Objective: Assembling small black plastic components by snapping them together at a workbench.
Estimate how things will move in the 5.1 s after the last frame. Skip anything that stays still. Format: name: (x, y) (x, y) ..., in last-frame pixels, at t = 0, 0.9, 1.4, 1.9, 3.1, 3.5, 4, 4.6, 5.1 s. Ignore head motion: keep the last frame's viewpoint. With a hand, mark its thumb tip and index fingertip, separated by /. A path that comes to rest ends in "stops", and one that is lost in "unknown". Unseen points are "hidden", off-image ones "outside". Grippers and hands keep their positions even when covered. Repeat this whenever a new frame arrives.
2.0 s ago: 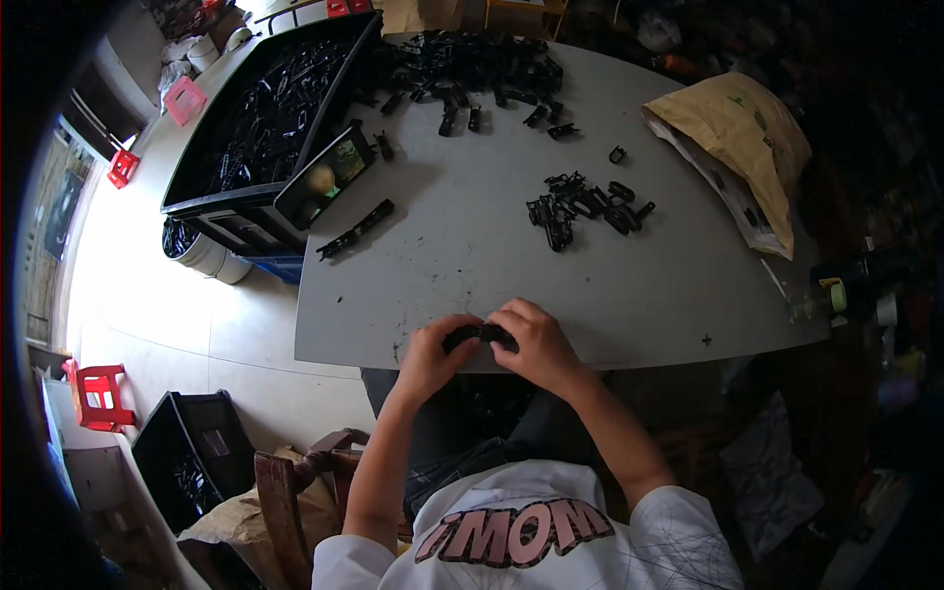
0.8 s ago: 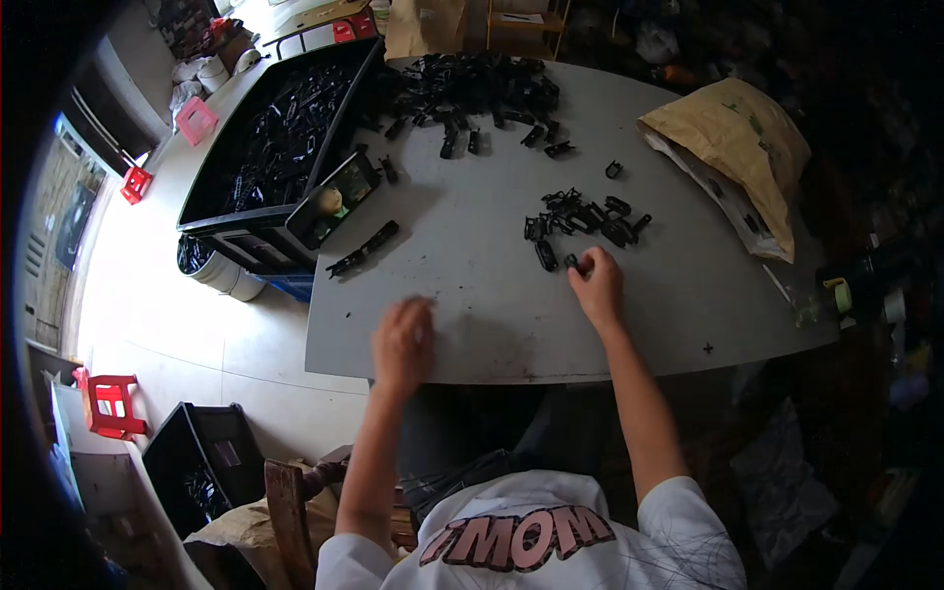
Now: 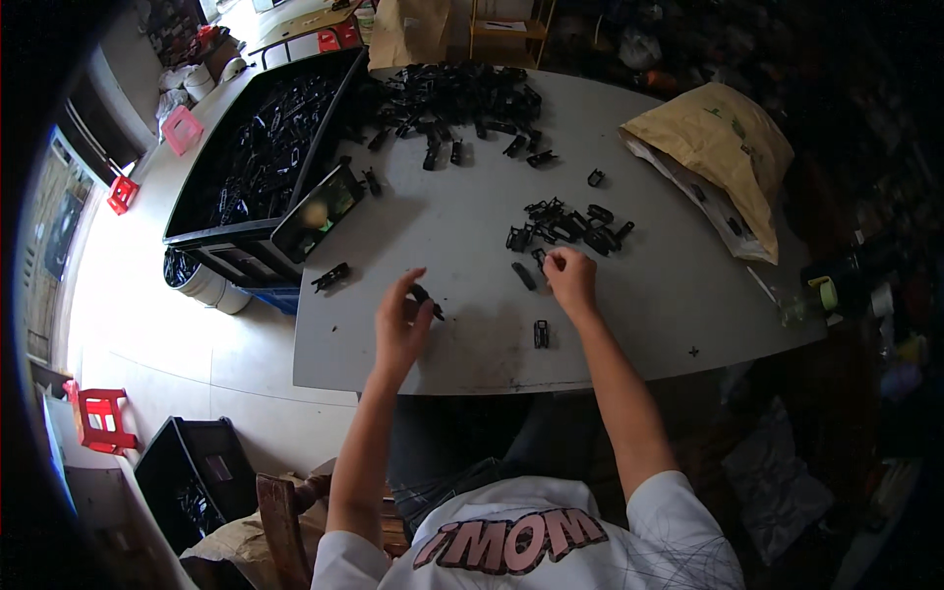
long black plastic clip body: (425, 299) (452, 327) (453, 330) (456, 328) (462, 337) (457, 336) (458, 336) hidden hidden
long black plastic clip body: (330, 276) (330, 276) (330, 276) (330, 276) (330, 276) (330, 276) (330, 276) (344, 270) (378, 279)
small black plastic frame: (541, 333) (535, 338) (512, 323) (512, 323) (501, 326) hidden hidden hidden hidden
curved black plastic cover: (524, 274) (524, 274) (572, 296) (547, 320) (494, 320) (468, 336) (477, 338) hidden hidden
small black plastic frame: (540, 258) (574, 262) stops
left hand: (426, 305)/(423, 271) (446, 330)/(446, 311) (445, 333)/(445, 315) (448, 336)/(448, 315) (461, 347)/(461, 322) (463, 349)/(463, 322) (461, 347)/(464, 327) (344, 283)/(346, 266) (386, 278)/(382, 267)
right hand: (546, 256)/(548, 261) (545, 332)/(547, 315) (567, 303)/(577, 293) (542, 324)/(555, 310) (512, 323)/(519, 303) (486, 347)/(480, 327) (469, 349)/(482, 340) (561, 282)/(560, 266) (592, 252)/(600, 241)

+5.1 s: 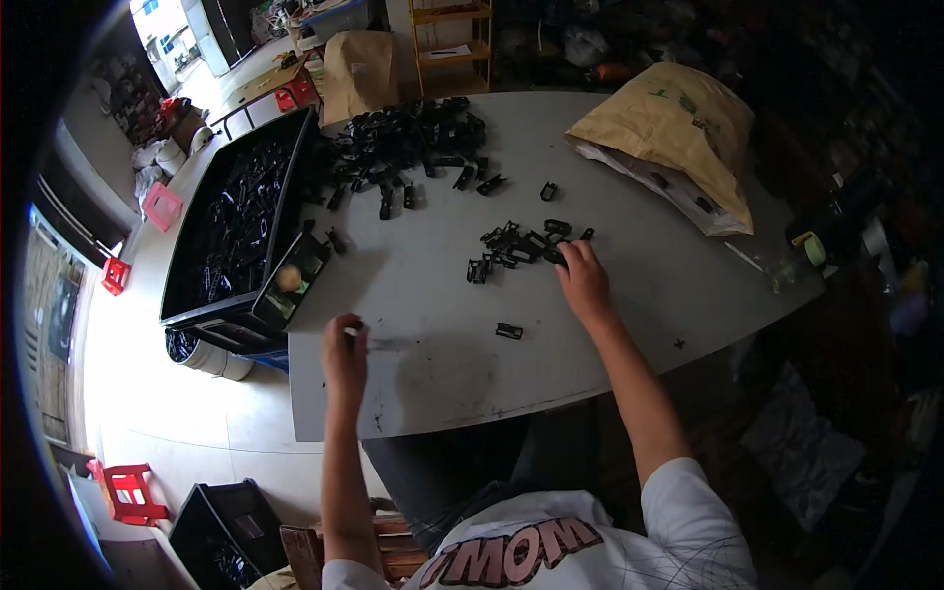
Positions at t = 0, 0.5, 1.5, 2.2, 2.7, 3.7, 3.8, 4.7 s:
long black plastic clip body: (354, 333) (441, 353) (442, 359) (441, 365) (441, 367) hidden hidden hidden
small black plastic frame: (509, 330) (509, 330) (468, 357) hidden hidden hidden hidden hidden
curved black plastic cover: (556, 255) (560, 290) (476, 361) (458, 364) (468, 367) hidden hidden hidden
left hand: (363, 331)/(358, 321) (442, 355)/(437, 337) (453, 363)/(448, 346) (448, 356)/(449, 344) (451, 371)/(452, 354) (431, 353)/(432, 355) (422, 332)/(422, 331) (407, 240)/(404, 214)
right hand: (557, 266)/(563, 255) (556, 294)/(564, 276) (474, 366)/(470, 346) (471, 373)/(464, 357) (466, 376)/(479, 373) (506, 280)/(504, 270) (514, 307)/(516, 301) (518, 322)/(521, 312)

